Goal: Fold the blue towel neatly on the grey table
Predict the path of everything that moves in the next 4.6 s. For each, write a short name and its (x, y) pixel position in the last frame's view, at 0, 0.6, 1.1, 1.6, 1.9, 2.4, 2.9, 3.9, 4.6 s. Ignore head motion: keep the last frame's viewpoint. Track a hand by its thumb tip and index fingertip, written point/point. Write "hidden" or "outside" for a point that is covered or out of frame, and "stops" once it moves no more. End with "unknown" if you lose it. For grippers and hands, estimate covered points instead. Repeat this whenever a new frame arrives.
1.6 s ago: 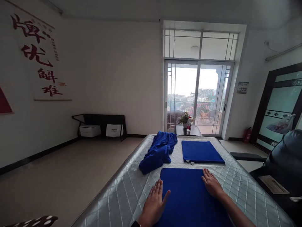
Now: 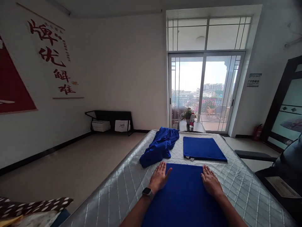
left hand: (171, 170)/(166, 163) (170, 169)/(165, 163) (170, 170)/(166, 163) (201, 183)/(198, 173) (203, 182)/(199, 173) (168, 176)/(163, 167) (169, 176)/(163, 168) (199, 193)/(194, 180) (165, 187)/(163, 174)
right hand: (202, 176)/(203, 167) (202, 175)/(203, 167) (203, 181)/(204, 172) stops

